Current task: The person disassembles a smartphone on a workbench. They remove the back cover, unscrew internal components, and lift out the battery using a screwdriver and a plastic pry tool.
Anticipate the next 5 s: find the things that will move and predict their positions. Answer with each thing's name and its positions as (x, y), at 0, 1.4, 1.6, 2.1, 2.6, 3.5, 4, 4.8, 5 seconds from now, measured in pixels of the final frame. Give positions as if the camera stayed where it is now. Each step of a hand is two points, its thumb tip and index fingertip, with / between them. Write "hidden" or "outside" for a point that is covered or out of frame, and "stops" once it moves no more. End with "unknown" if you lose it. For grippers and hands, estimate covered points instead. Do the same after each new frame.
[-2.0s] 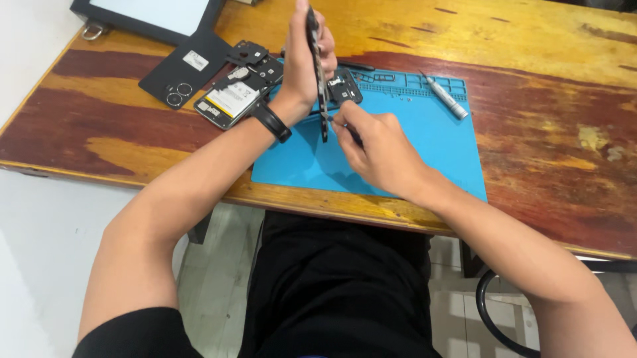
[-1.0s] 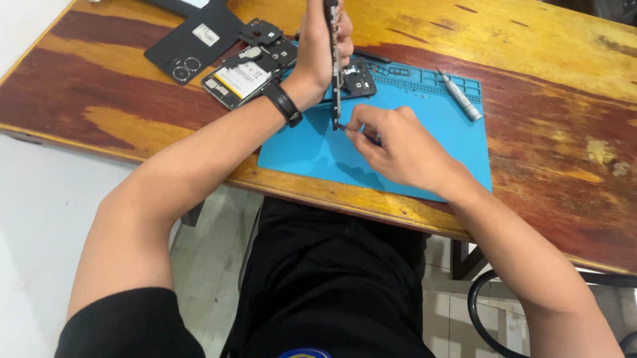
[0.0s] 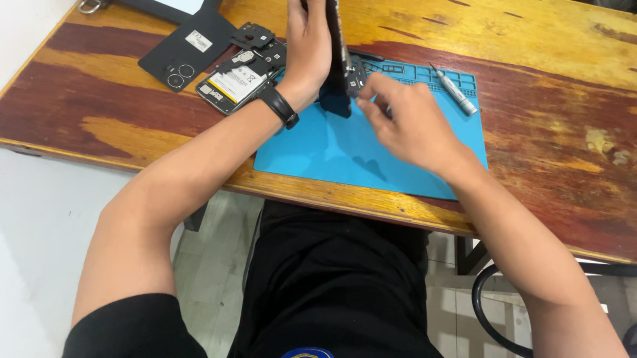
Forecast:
opened smartphone with white battery: (336, 50) (324, 53) (325, 52) (325, 52) (318, 47) (322, 49) (323, 52) (317, 50) (317, 49)
metal pry tool with dark handle: (378, 107) (352, 124) (351, 118) (350, 127) (349, 122) (337, 113) (344, 95) (347, 113) (348, 114)
left hand: outside/(324, 3) outside/(345, 26) outside/(348, 28) outside/(360, 27) outside/(353, 4) outside/(356, 8) outside/(352, 8) outside/(345, 11) outside/(343, 13)
right hand: (360, 102)/(365, 100) (337, 126)/(332, 112) (340, 124)/(332, 108) (337, 130)/(333, 122) (339, 125)/(338, 120) (333, 121)/(325, 105) (346, 111)/(334, 76) (340, 114)/(344, 113) (342, 116)/(344, 112)

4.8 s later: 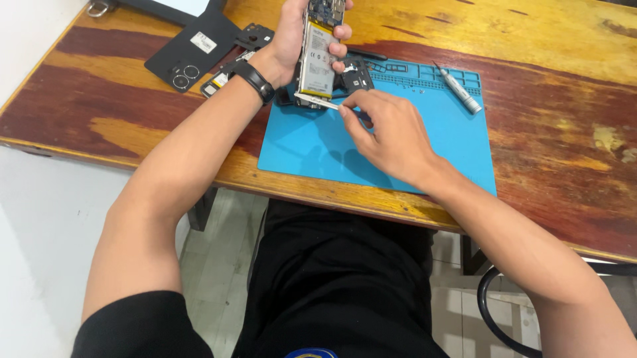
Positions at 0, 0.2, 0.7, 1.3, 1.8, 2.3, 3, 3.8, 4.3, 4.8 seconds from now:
metal pry tool with dark handle: (348, 110) (350, 111) (353, 111) (373, 108) (369, 115) (362, 115) (367, 117) (364, 115) (350, 108) (346, 113)
left hand: outside/(347, 9) outside/(345, 11) outside/(342, 10) outside/(324, 11) outside/(326, 10) outside/(321, 9) outside/(329, 15) outside/(329, 12) outside/(329, 11) outside/(317, 15)
right hand: (342, 112)/(346, 110) (344, 114)/(346, 110) (345, 113)/(347, 108) (361, 113)/(368, 108) (357, 117)/(355, 115) (358, 120)/(359, 114) (353, 120)/(354, 116) (353, 120)/(352, 112) (354, 115)/(349, 104) (343, 119)/(355, 118)

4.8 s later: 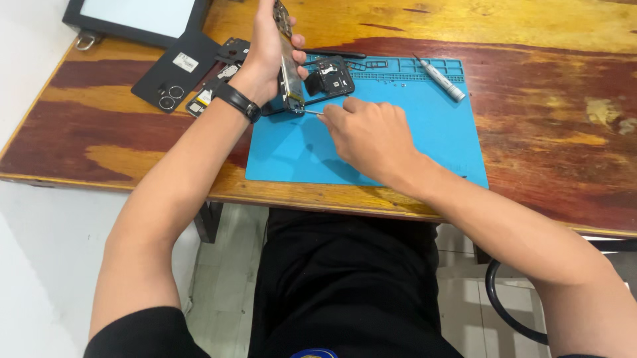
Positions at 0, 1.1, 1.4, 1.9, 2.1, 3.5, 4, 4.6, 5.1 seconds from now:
opened smartphone with white battery: (289, 58) (289, 57) (288, 55) (297, 57) (300, 60) (306, 65) (299, 65) (294, 56) (297, 56)
metal pry tool with dark handle: (324, 115) (341, 117) (342, 120) (352, 113) (351, 113) (345, 117) (327, 113) (346, 109) (341, 111)
left hand: outside/(291, 21) (263, 2)/(286, 23) (264, 2)/(283, 22) (279, 4)/(296, 21) (281, 4)/(298, 23) (295, 10)/(307, 32) (285, 13)/(302, 32) (281, 13)/(318, 41) (282, 16)/(324, 41)
right hand: (322, 122)/(335, 120) (323, 116)/(349, 127) (322, 116)/(346, 135) (328, 113)/(343, 118) (327, 113)/(345, 122) (321, 121)/(341, 120) (317, 117)/(351, 120) (337, 112)/(347, 110) (333, 113)/(340, 111)

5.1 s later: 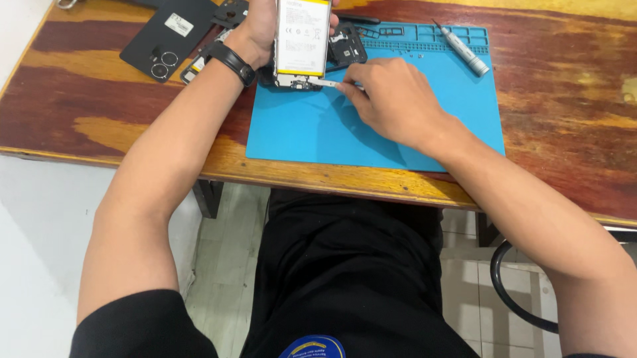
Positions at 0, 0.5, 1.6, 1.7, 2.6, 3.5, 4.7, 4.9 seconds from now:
metal pry tool with dark handle: (350, 87) (343, 92) (332, 92) (331, 92) (342, 89) (346, 111) (432, 18) (440, 12)
small black and silver speaker module: (287, 80) (292, 82) (300, 73) (300, 74) (334, 102) (334, 102) (392, 28) (409, 27)
left hand: outside/(332, 6) outside/(335, 7) outside outside outside outside outside outside
right hand: (341, 88)/(350, 86) (337, 93)/(348, 95) (328, 97)/(352, 98) (329, 97)/(351, 100) (344, 98)/(354, 94) (329, 121)/(356, 114) (408, 25)/(407, 14) (423, 23)/(424, 28)

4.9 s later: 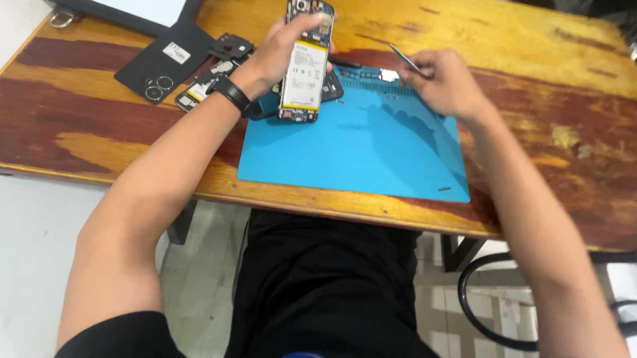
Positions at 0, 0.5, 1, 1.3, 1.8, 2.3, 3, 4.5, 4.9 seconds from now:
metal pry tool with dark handle: (414, 67) (412, 82) (423, 75) (399, 97) (374, 91) (361, 90) (378, 82) (403, 86) (414, 85)
small black and silver speaker module: (389, 76) (381, 86) (399, 81) (375, 109) (371, 116) stops
left hand: (317, 19)/(334, 22) (315, 15)/(334, 20) (317, 18)/(335, 22) (318, 17)/(333, 23) (316, 13)/(331, 24) (324, 18)/(330, 35) stops
right hand: (401, 74)/(401, 78) (397, 88)/(391, 81) (412, 80)/(409, 74) (387, 102)/(380, 99) (368, 96)/(355, 84) (360, 94)/(352, 84) (376, 87)/(363, 75) (402, 97)/(384, 83) (409, 94)/(397, 82)

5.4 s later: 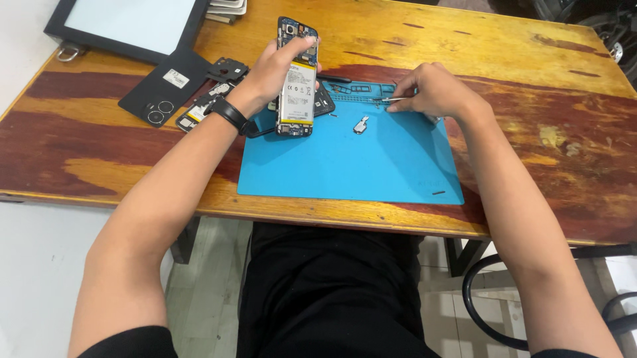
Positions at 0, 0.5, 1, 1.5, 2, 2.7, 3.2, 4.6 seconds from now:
right hand: (392, 111)/(393, 100) (382, 104)/(386, 96) (377, 109)/(386, 98) (394, 106)/(378, 97) (395, 105)/(382, 97) (394, 104)/(379, 103) (401, 98)/(398, 91) (406, 99)/(398, 95)

